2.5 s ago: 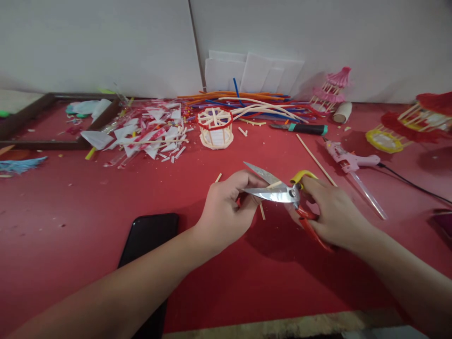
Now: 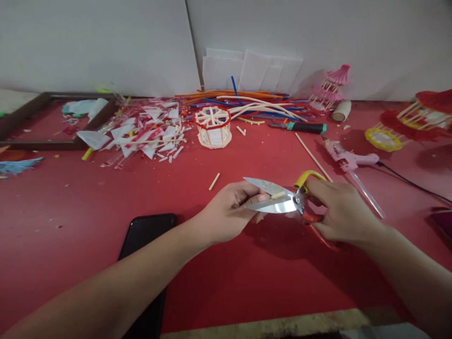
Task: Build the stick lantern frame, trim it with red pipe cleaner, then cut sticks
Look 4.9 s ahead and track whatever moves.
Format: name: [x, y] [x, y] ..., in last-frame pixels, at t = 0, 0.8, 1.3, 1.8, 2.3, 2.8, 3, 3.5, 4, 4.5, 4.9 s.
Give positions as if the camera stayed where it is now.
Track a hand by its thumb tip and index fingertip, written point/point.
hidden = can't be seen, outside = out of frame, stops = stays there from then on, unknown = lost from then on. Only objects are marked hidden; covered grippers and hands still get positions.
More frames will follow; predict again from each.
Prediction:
short wooden stick: [275, 197] [271, 193] [277, 198] [272, 190] [272, 190] [271, 189] [271, 187] stops
left hand: [271, 196]/[259, 221] [268, 206]/[273, 217] [277, 210]/[273, 223] [274, 195]/[267, 219] [261, 200]/[271, 212] [273, 197]/[265, 215] [268, 194]/[268, 209] [260, 192]/[270, 203] [273, 200]/[263, 204] [260, 194]/[266, 199] [271, 190]/[262, 209]
right hand: [300, 206]/[309, 205] [289, 210]/[306, 204] [293, 214]/[306, 206] [291, 210]/[304, 207] [289, 211]/[303, 205] [285, 211]/[303, 206] [287, 209]/[302, 205] [291, 210]/[304, 209] [286, 211]/[297, 208] [293, 215]/[306, 215] [294, 209]/[301, 206]

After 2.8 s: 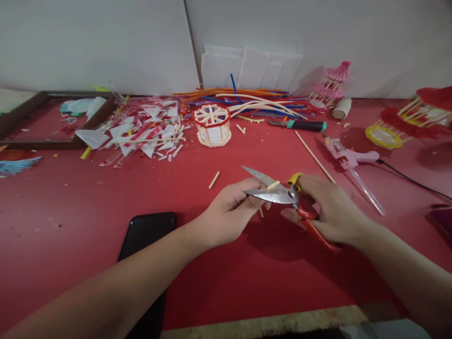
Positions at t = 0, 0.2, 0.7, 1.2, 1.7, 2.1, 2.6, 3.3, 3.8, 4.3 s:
left hand: [272, 194]/[265, 212] [268, 192]/[268, 207] [259, 190]/[269, 201] [272, 197]/[263, 202] [260, 192]/[266, 196] [271, 188]/[262, 207] [263, 190]/[263, 209] [275, 196]/[264, 211] [263, 194]/[270, 209] [278, 206]/[263, 216]
right hand: [285, 209]/[303, 203] [286, 206]/[302, 202] [290, 208]/[304, 206] [285, 209]/[297, 206] [293, 212]/[305, 213] [294, 207]/[301, 204] [298, 204]/[302, 204] [304, 207]/[307, 205] [301, 210]/[308, 211] [305, 208]/[308, 204]

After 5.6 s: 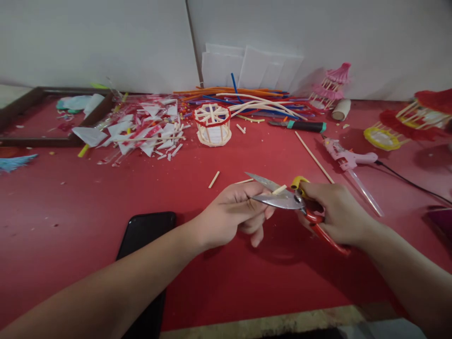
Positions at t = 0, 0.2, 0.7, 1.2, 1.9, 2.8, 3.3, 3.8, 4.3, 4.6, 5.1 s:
scissors with red and yellow handles: [299, 200] [298, 202] [293, 194] [291, 192] [285, 173] [276, 172] stops
short wooden stick: [277, 192] [277, 197] [269, 180] [266, 179] [254, 169] hidden hidden [242, 165] [236, 166] [235, 175] [239, 172]
left hand: [279, 202]/[267, 219] [278, 206]/[260, 225] [265, 186]/[266, 188] [260, 187]/[267, 196] [252, 174]/[254, 188] [255, 209]/[259, 211] [256, 199]/[256, 200] [244, 169]/[246, 163] [240, 164]/[233, 159] [236, 165]/[234, 163] [245, 167]/[237, 164]
right hand: [304, 212]/[310, 211] [304, 212]/[309, 210] [297, 206]/[301, 205] [293, 204]/[300, 204] [289, 191]/[300, 181] [286, 205]/[278, 211] [282, 200]/[272, 204] [284, 182]/[277, 181] [209, 117]/[209, 125] [176, 113]/[163, 109] [321, 165]/[315, 164]

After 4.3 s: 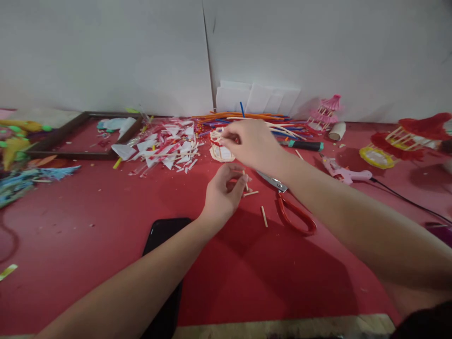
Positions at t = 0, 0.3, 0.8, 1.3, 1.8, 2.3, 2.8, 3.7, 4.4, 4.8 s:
short wooden stick: [245, 180] [244, 188] [248, 185] [250, 187] [259, 192] hidden hidden [239, 188] stops
short wooden stick: [264, 217] [264, 217] [264, 217] [264, 217] [264, 217] [264, 217] [268, 211] [275, 201] [268, 199] [264, 202]
long wooden stick: [302, 158] [302, 158] [310, 172] [332, 154] [291, 165] [302, 168] [319, 157] [307, 171] [285, 165] [270, 164]
left hand: [248, 178]/[242, 174] [245, 179]/[243, 177] [253, 181]/[246, 178] [255, 187]/[248, 181] [263, 194]/[260, 193] [277, 213]/[263, 192] [258, 215]/[264, 206] [275, 214]/[271, 204] [257, 205]/[262, 205] [252, 204]/[260, 206]
right hand: [225, 141]/[224, 146] [199, 137]/[188, 133] [322, 181]/[316, 180] [307, 175]/[305, 175] [278, 190]/[279, 187] [273, 195]/[273, 197] [290, 179]/[289, 182] [274, 198]/[271, 195] [270, 201]/[268, 195] [267, 202]/[263, 201]

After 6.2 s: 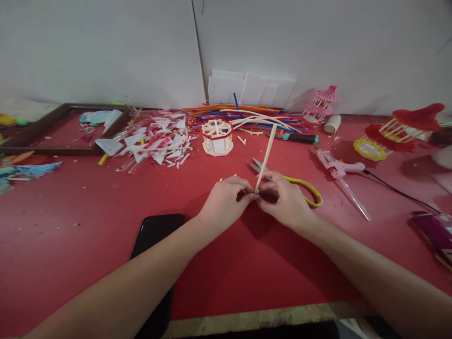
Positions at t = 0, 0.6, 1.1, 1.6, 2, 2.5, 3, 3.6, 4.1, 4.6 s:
scissors with red and yellow handles: [274, 178] [274, 178] [274, 178] [275, 181] [290, 185] [315, 198] [304, 198] [298, 196] [296, 196] hidden
long wooden stick: [266, 158] [264, 158] [266, 164] [264, 162] [267, 161] [272, 163] [272, 164] [272, 165] [272, 165] [266, 154]
right hand: [260, 200]/[257, 179] [261, 198]/[259, 178] [262, 198]/[256, 173] [294, 199]/[296, 195] [312, 194]/[308, 186] [319, 215]/[322, 193] [308, 211]/[310, 191] [302, 210]/[303, 189] [300, 211]/[301, 191] unknown

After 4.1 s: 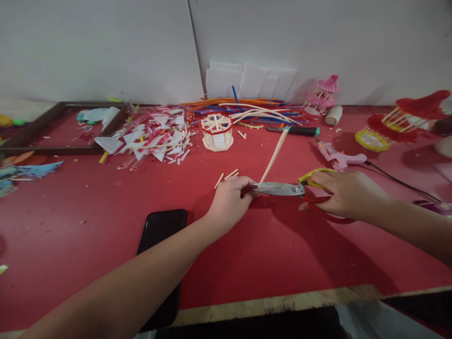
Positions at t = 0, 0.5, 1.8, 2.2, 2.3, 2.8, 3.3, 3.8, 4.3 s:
scissors with red and yellow handles: [297, 189] hidden [307, 162] [284, 174] [283, 179] [285, 182] [280, 189] [281, 192] [278, 192]
long wooden stick: [273, 159] [267, 148] [289, 114] [265, 122] [266, 123] [281, 124] [295, 140] [291, 144] [289, 144]
left hand: [248, 193]/[256, 194] [254, 193]/[259, 193] [254, 190]/[251, 181] [248, 170]/[240, 165] [246, 168]/[242, 167] [251, 174]/[246, 174] [255, 186]/[253, 188] [260, 189]/[255, 189] [255, 187]/[256, 187]

